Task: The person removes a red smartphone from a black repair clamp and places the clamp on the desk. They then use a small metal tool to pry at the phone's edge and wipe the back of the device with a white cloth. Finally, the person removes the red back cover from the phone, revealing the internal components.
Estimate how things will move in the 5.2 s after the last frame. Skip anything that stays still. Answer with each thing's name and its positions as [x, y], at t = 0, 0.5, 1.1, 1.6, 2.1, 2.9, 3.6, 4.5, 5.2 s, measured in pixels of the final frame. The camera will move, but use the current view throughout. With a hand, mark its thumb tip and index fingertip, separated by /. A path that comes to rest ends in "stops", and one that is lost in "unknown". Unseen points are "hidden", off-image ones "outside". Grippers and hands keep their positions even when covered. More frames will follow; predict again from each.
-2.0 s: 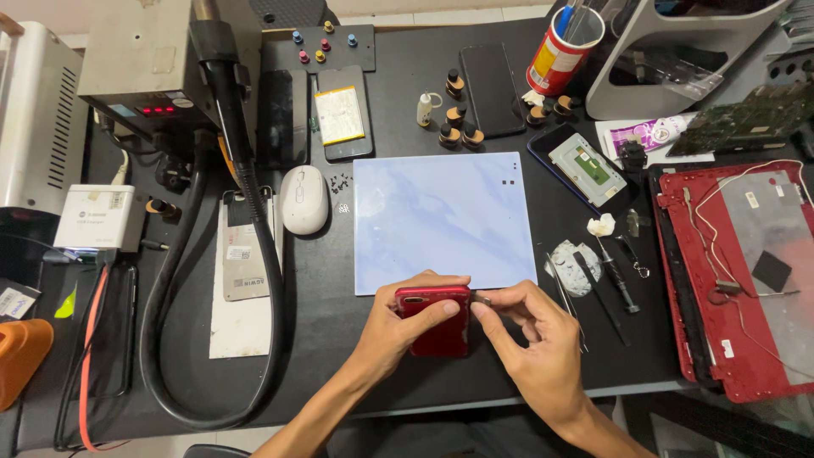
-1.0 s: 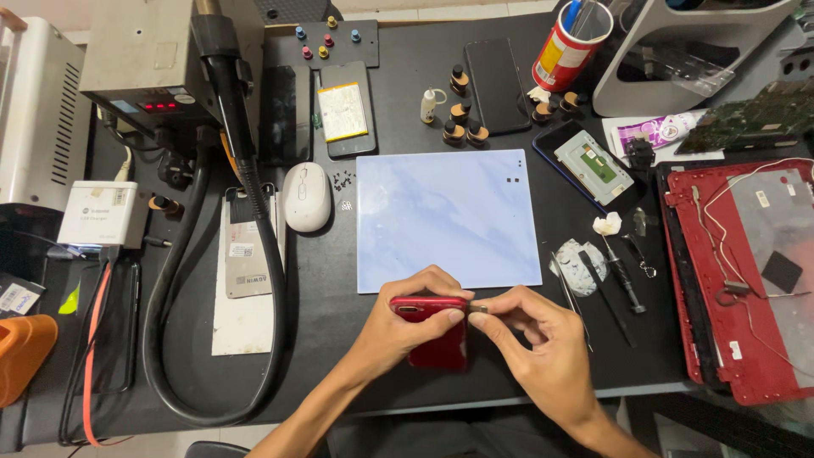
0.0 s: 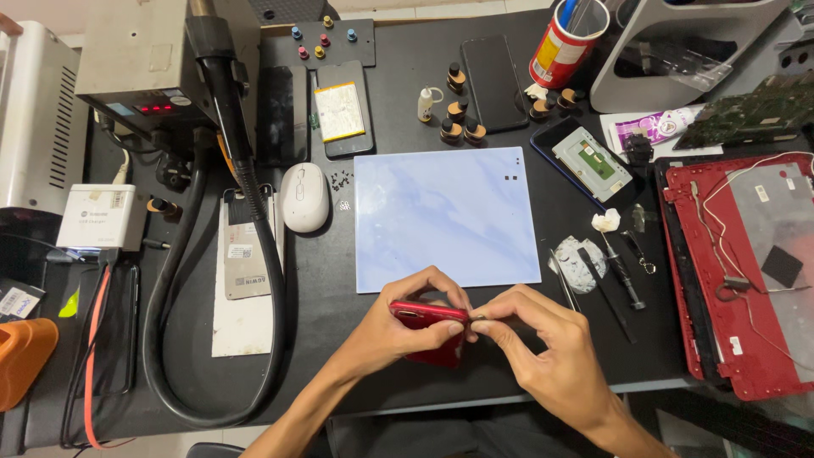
red smartphone: [430, 331] [429, 333] [444, 321] stops
small metal pry blade: [473, 318] [473, 319] [478, 318] [473, 323] [491, 322] [477, 325] [475, 328] [470, 320] [467, 322]
left hand: [457, 327]/[455, 312] [447, 331]/[440, 304] [484, 337]/[453, 291] [478, 338]/[456, 307] [479, 330]/[445, 295] [481, 344]/[450, 312] [480, 342]/[449, 310] [478, 345]/[451, 301] [473, 339]/[446, 301]
right hand: [481, 327]/[478, 318] [480, 329]/[479, 314] [490, 324]/[493, 311] [481, 330]/[483, 315] [508, 327]/[501, 309] [487, 337]/[493, 316] [486, 340]/[495, 323] [482, 333]/[486, 318] [484, 335]/[483, 319]

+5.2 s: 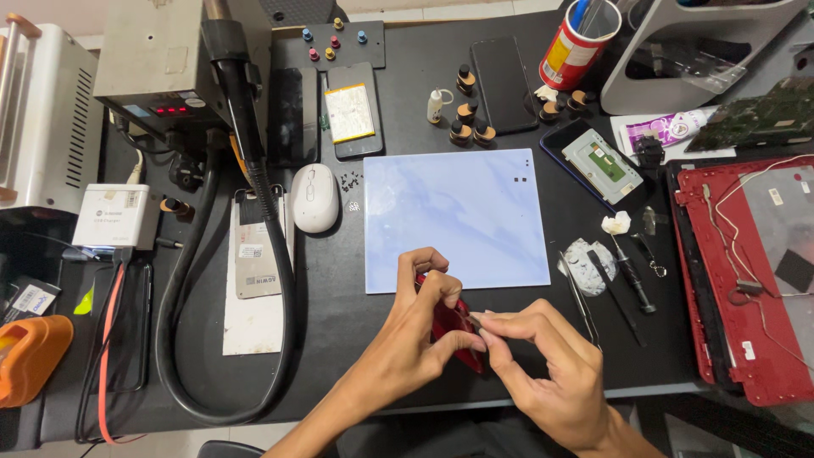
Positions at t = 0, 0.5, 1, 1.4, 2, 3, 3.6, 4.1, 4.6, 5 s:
red smartphone: [450, 323] [451, 324] [452, 324] [451, 322] [452, 324] [449, 322] [447, 324] [449, 318] [458, 302] [452, 305]
left hand: [480, 340]/[453, 301] [480, 343]/[455, 303] [480, 343]/[457, 304] [481, 345]/[455, 303] [478, 343]/[456, 302] [477, 341]/[448, 303] [473, 349]/[446, 301] [471, 349]/[441, 307] [477, 327]/[445, 292] [473, 322]/[446, 286]

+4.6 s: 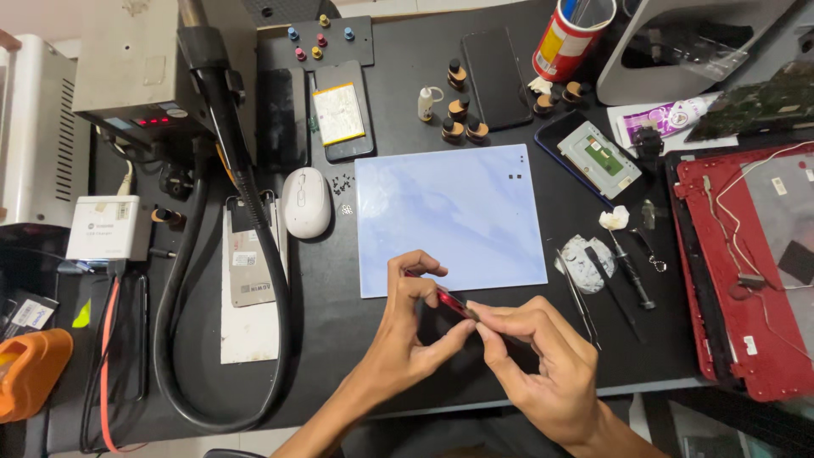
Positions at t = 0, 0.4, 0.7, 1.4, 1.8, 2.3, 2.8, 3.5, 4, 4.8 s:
red smartphone: [450, 303] [444, 306] [445, 306] [448, 310] [447, 309] [440, 312] [442, 314] [455, 305] [467, 295] [461, 287]
small metal pry blade: [471, 313] [472, 312] [471, 310] [467, 315] [463, 317] [459, 328] [456, 330] [526, 308] [534, 319] [534, 319]
worn white cloth-like sheet: [585, 262] [585, 262] [585, 262] [585, 262] [585, 262] [585, 262] [585, 262] [585, 262] [589, 262] [581, 244]
left hand: [471, 327]/[437, 293] [467, 322]/[438, 287] [470, 323]/[439, 286] [466, 329]/[446, 289] [460, 332]/[445, 299] [453, 336]/[436, 311] [446, 335]/[437, 315] [463, 317]/[453, 292] [479, 304]/[468, 285] [473, 294]/[452, 274]
right hand: [483, 329]/[488, 316] [483, 326]/[490, 315] [481, 324]/[489, 311] [484, 322]/[483, 309] [478, 331]/[482, 318] [476, 338]/[480, 326] [471, 344]/[473, 328] [535, 310]/[535, 299] [578, 272]/[589, 233] [583, 224]/[590, 213]

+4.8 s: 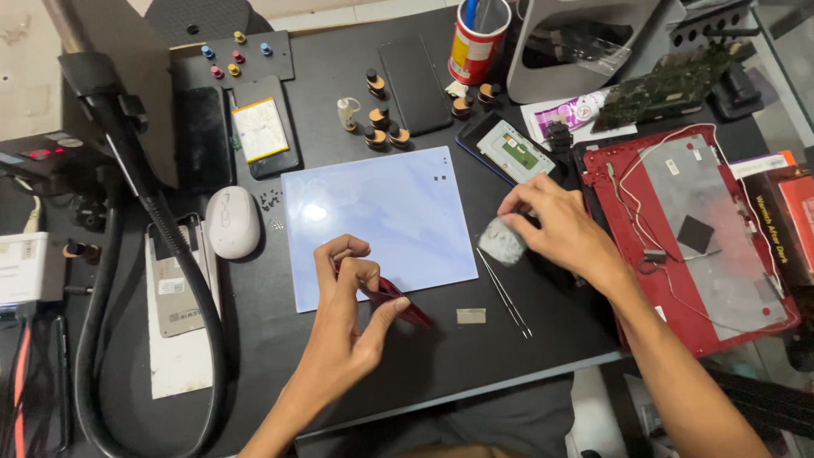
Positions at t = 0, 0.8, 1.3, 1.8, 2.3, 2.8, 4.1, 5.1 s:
red smartphone: [388, 295] [382, 295] [384, 298] [388, 303] [394, 304] [393, 298] [393, 310] [393, 313]
worn white cloth-like sheet: [502, 240] [524, 211] [429, 285] [424, 293] [422, 305] [426, 298] [450, 245] [450, 253]
left hand: [401, 301]/[378, 283] [391, 299]/[365, 278] [393, 306]/[380, 282] [391, 311]/[384, 289] [394, 306]/[384, 278] [405, 303]/[383, 271] [399, 286]/[408, 267] [400, 288]/[408, 270]
right hand: [506, 221]/[511, 210] [509, 217]/[508, 203] [419, 302]/[423, 294] [416, 305]/[418, 296] [418, 303]/[411, 291] [418, 298]/[419, 286] [438, 259]/[421, 257] [435, 268]/[420, 270]

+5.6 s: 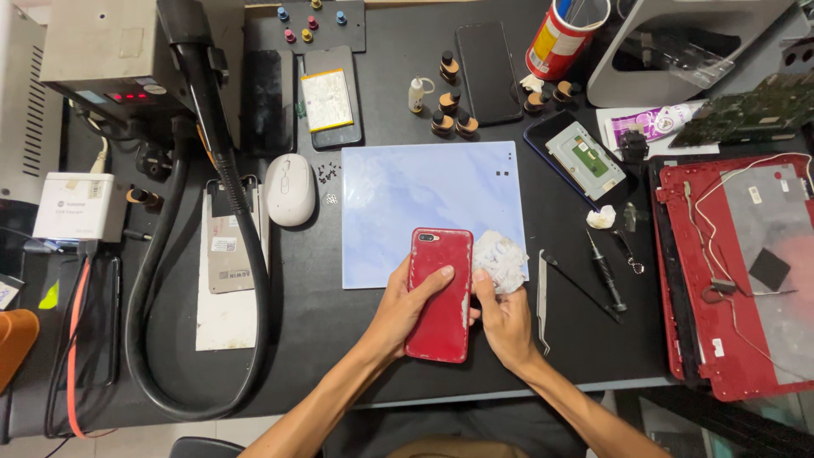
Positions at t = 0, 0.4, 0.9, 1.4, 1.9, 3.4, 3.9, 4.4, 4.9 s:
red smartphone: [439, 295] [438, 293] [435, 290] [435, 288] [432, 298] [434, 332] stops
worn white cloth-like sheet: [500, 261] [503, 264] [495, 268] [500, 262] [507, 258] [508, 283] [513, 275] stops
left hand: [449, 270]/[454, 257] [449, 273]/[453, 258] [445, 265]/[447, 250] [448, 267]/[453, 259] [450, 285]/[455, 272] [428, 266]/[476, 315] [427, 259]/[481, 313] [420, 256]/[481, 302] [427, 267]/[478, 310]
right hand: [478, 274]/[465, 278] [482, 276]/[464, 274] [475, 281]/[465, 268] [484, 276]/[474, 281] [490, 271]/[482, 280] [489, 289]/[486, 287] [496, 280]/[489, 271] [499, 269]/[492, 261] [493, 287]/[488, 281]

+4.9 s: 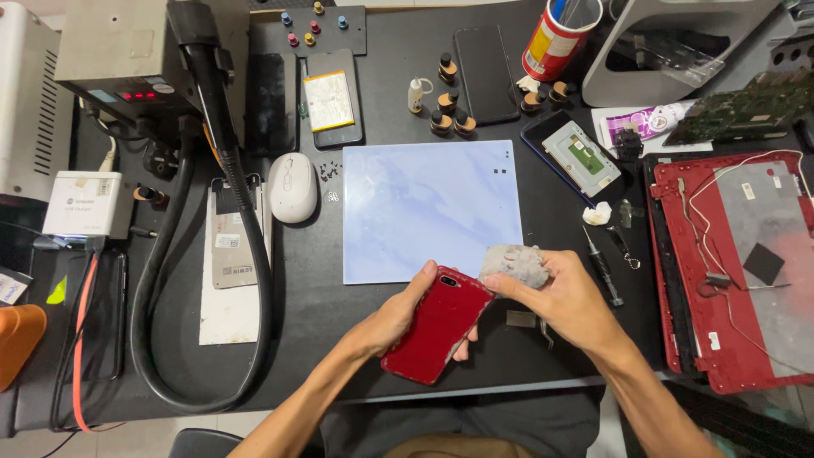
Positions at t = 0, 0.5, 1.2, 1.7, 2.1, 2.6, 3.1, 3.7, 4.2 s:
red smartphone: [438, 324] [436, 328] [445, 337] [440, 338] [438, 343] [438, 340] [439, 343] [436, 344] [440, 354]
worn white cloth-like sheet: [514, 267] [508, 276] [515, 278] [504, 284] [500, 293] [491, 275] [487, 279] [485, 280] [482, 293]
left hand: [428, 263]/[478, 306] [431, 269]/[473, 319] [443, 273]/[486, 329] [444, 278]/[478, 327] [452, 285]/[473, 334] [474, 326]/[479, 325] [477, 340]/[473, 339] [474, 353]/[468, 346] [476, 367]/[472, 358]
right hand: [493, 282]/[488, 277] [484, 286]/[485, 286] [493, 291]/[486, 286] [484, 293]/[487, 296] [483, 299]/[486, 299] [481, 287]/[475, 283] [476, 290]/[471, 284] [474, 292]/[464, 283] [478, 305]/[467, 300]

